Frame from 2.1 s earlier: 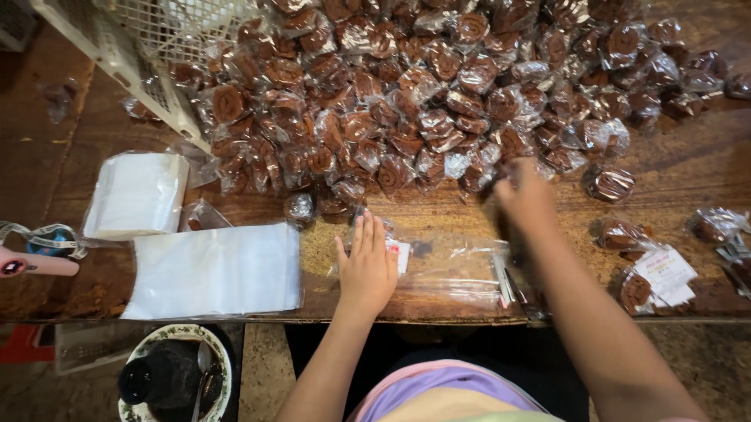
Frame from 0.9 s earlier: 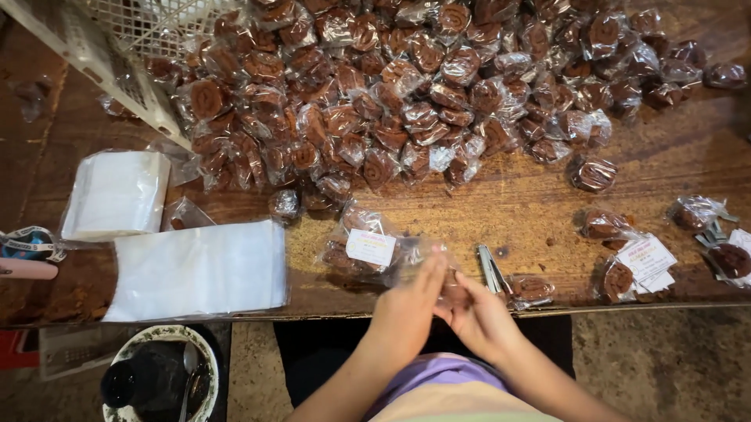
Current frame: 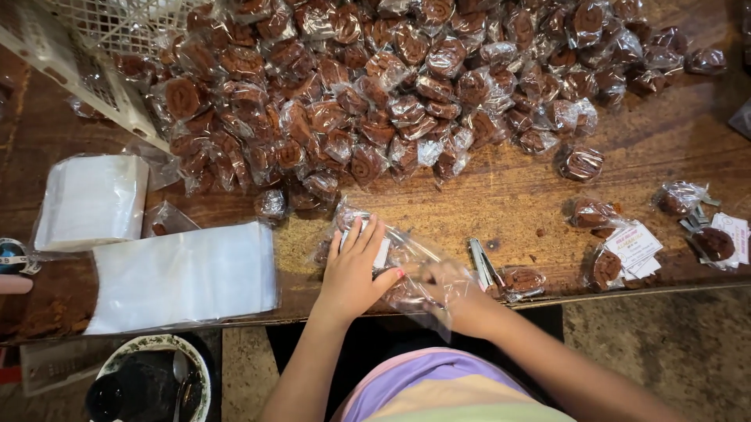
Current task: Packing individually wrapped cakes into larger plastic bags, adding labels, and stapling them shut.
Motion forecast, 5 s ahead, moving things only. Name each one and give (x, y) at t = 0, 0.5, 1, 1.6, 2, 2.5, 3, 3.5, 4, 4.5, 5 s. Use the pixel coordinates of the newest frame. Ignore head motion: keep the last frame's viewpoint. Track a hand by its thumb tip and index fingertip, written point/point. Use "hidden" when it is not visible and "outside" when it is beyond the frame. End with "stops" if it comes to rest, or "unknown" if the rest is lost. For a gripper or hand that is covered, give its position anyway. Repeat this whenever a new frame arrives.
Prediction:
clear plastic bag with cakes and label: (393, 270) (399, 269) (398, 270) (382, 262) (372, 255) (362, 250) (370, 256) (373, 262) (368, 264) (373, 263) (475, 334)
wrapped chocolate roll cake: (405, 288) (380, 284) (380, 284) (380, 284) (380, 284) hidden hidden hidden hidden hidden hidden
wrapped chocolate roll cake: hidden hidden (458, 137) (498, 171) (521, 220) (406, 243) hidden hidden hidden hidden hidden
left hand: (403, 272)/(384, 226) (404, 273)/(375, 227) (404, 269)/(377, 227) (387, 261)/(356, 220) (443, 292)/(458, 268) (414, 278)/(420, 234) (446, 280)/(448, 230) (395, 301)/(393, 240) (398, 289)/(389, 241) (411, 305)/(390, 258) (445, 355)/(489, 342)
right hand: (421, 303)/(413, 292) (429, 153)/(435, 133) (453, 157)/(446, 131) (491, 193)/(496, 159) (516, 233)/(523, 214) (415, 238)/(413, 223) (415, 247)/(413, 230) (439, 242)/(403, 240) (404, 288)/(390, 280) (420, 289)/(421, 287) (486, 210)/(475, 224)

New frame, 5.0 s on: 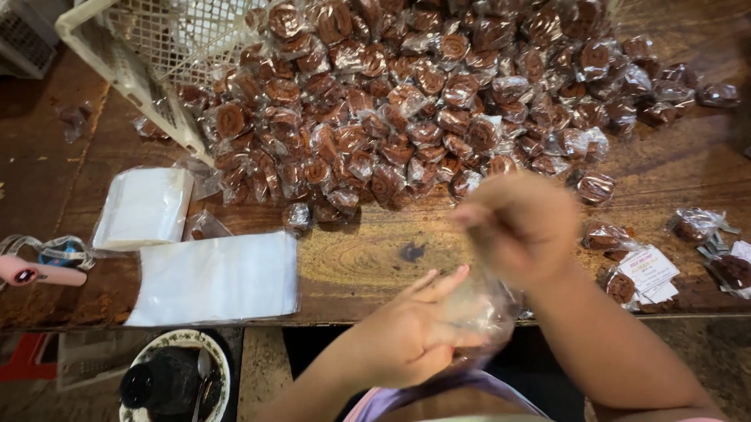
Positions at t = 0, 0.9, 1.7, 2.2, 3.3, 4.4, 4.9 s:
clear plastic bag with cakes and label: (475, 319) (419, 295) (441, 267) (428, 290) (451, 282) hidden hidden
small metal and pink stapler: hidden hidden hidden (491, 273) (481, 269) (465, 273) (465, 273)
wrapped chocolate roll cake: (503, 166) (503, 166) (503, 166) (503, 166) (503, 166) (503, 166) (489, 184)
left hand: (450, 345)/(491, 334) (423, 256)/(418, 207) (428, 270)/(430, 248) (414, 293)/(428, 267) (449, 312)/(437, 258) (306, 271)/(288, 266) (280, 273)/(284, 273)
right hand: (483, 203)/(475, 217) (421, 310)/(424, 313) (444, 266)/(440, 235) (478, 279)/(496, 268) (473, 265)/(472, 263) (681, 157)/(675, 154) (454, 144)/(481, 120)

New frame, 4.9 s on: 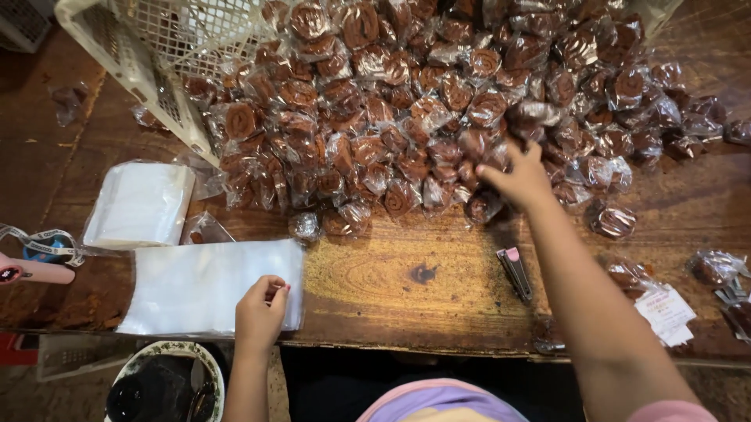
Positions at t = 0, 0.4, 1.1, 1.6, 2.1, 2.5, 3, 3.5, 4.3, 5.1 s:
clear plastic bag: (214, 287) (214, 288) (359, 287) (370, 277) (369, 273) (365, 275) (367, 276) (381, 277) (362, 278) (360, 261)
wrapped chocolate roll cake: (483, 206) (467, 247) (450, 301) (417, 276) hidden hidden hidden hidden hidden hidden
wrapped chocolate roll cake: (507, 212) (494, 223) (518, 245) (518, 245) (496, 267) (477, 287) (444, 270) (437, 271) hidden hidden
wrapped chocolate roll cake: hidden hidden (482, 211) (482, 211) (488, 204) (523, 237) (523, 237) (523, 237) (529, 232) (518, 210)
left hand: (283, 287)/(286, 287) (276, 287)/(282, 277) (410, 310)/(420, 280) (423, 313)/(433, 273) (433, 307)/(436, 277) (430, 311)/(435, 264) (425, 310)/(442, 257) (442, 286)/(430, 264) (407, 288)/(406, 247) (410, 287)/(406, 247)
right hand: (477, 166)/(505, 141) (477, 235)/(484, 213) (440, 301)/(430, 276) (435, 293)/(423, 284) (466, 228)/(459, 213) (465, 273)/(446, 252) (437, 273)/(435, 261) (445, 280)/(431, 265) (476, 267)/(479, 245) (514, 237)/(519, 220)

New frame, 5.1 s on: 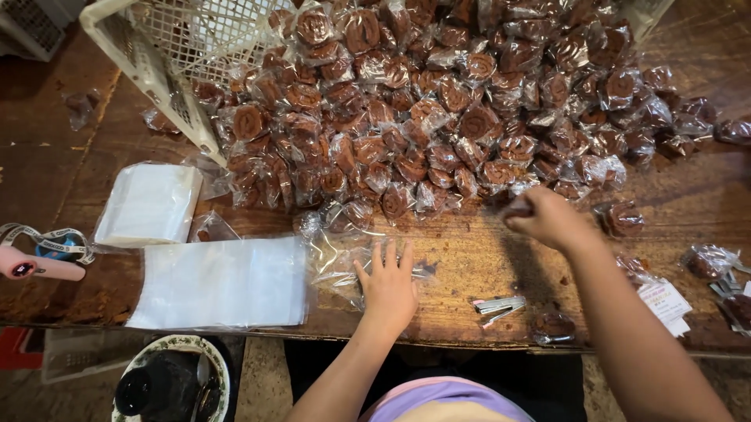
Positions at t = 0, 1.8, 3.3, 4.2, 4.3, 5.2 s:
clear plastic bag: (364, 258) (415, 296) (419, 300) (384, 275) (387, 275) (393, 282)
wrapped chocolate roll cake: (516, 209) (394, 280) hidden hidden hidden hidden
wrapped chocolate roll cake: (631, 322) (631, 322) (631, 322) (664, 291) (650, 280) (465, 325)
wrapped chocolate roll cake: (631, 268) (631, 268) (631, 268) (631, 268) (623, 268) (550, 266)
left hand: (412, 285)/(408, 245) (469, 393)/(499, 347) (419, 291)/(410, 248) (384, 285)/(362, 238) (385, 285)/(363, 238) (436, 298)/(466, 289)
right hand: (513, 235)/(519, 219) (416, 276)/(400, 270) (449, 336)/(430, 316) (674, 274)/(678, 283) (647, 266)/(663, 274) (463, 336)/(465, 302)

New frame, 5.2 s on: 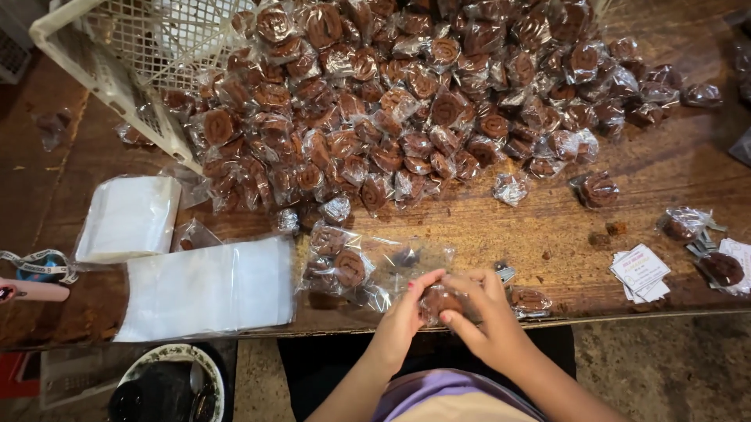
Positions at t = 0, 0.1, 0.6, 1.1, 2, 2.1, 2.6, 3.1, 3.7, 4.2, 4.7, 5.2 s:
clear plastic bag: (373, 270) (373, 270) (371, 267) (369, 268) (375, 279) (378, 280) (383, 279) (379, 280) (377, 273) (367, 269) (370, 262) (379, 253)
wrapped chocolate roll cake: (527, 241) (520, 241) (485, 243) (483, 277) (398, 287) (395, 293) (382, 293) (382, 293) (382, 293) hidden hidden hidden
wrapped chocolate roll cake: hidden hidden hidden hidden (405, 185) (405, 185) (405, 185) (393, 193) (460, 225) (429, 276) (410, 252) hidden
left hand: (415, 281)/(446, 271) (408, 278)/(443, 267) (434, 299)/(436, 280) (430, 282)/(432, 271) (385, 283)/(340, 232) (388, 289)/(342, 233) (389, 288)/(341, 237) (390, 286)/(342, 236) (456, 328)/(436, 275) (411, 295)/(404, 283) (428, 300)/(426, 258) (424, 288)/(434, 235)
right hand: (446, 317)/(446, 283) (446, 314)/(449, 263) (480, 250)/(485, 223) (478, 270)/(467, 267) (390, 294)/(393, 282) (397, 301)/(393, 289) (450, 163)/(453, 144) (393, 214)/(399, 171) (466, 241)/(458, 204) (432, 269)/(424, 264) (416, 255)/(418, 237) (416, 248)/(418, 244)

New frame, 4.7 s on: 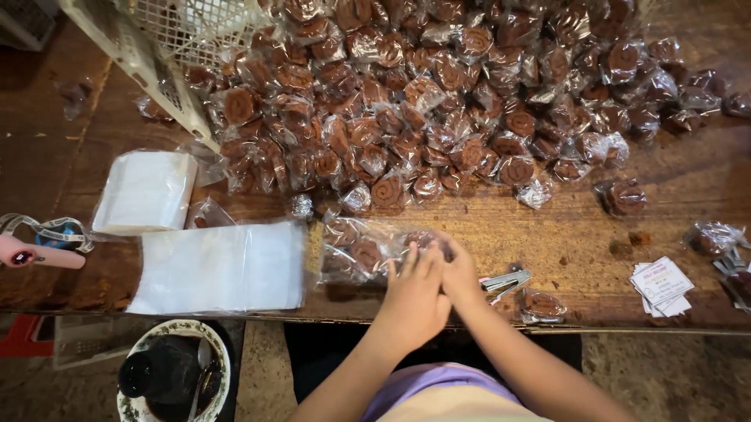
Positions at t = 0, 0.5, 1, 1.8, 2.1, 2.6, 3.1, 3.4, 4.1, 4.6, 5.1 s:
clear plastic bag: (381, 253) (390, 245) (393, 251) (386, 250) (387, 254) (380, 247) (388, 249) (391, 249) (386, 250) (388, 250) (395, 262)
white printed paper label: hidden hidden hidden hidden hidden (666, 275) (666, 275) (661, 282) (528, 262) (434, 268) (385, 251)
left hand: (438, 296)/(439, 254) (435, 284)/(449, 231) (416, 293)/(415, 235) (407, 293)/(407, 240) (400, 282)/(409, 240) (405, 282)/(403, 237) (415, 295)/(408, 247) (471, 333)/(481, 296) (428, 297)/(447, 261) (452, 295)/(461, 264) (468, 330)/(490, 297)
right hand: (427, 250)/(431, 231) (428, 243)/(431, 238) (430, 279)/(424, 264) (427, 281)/(408, 275) (404, 302)/(386, 292) (409, 280)/(400, 241) (590, 246)/(591, 230) (666, 282)/(681, 272) (568, 262)/(557, 257) (461, 273)/(467, 275) (411, 261)/(421, 268)

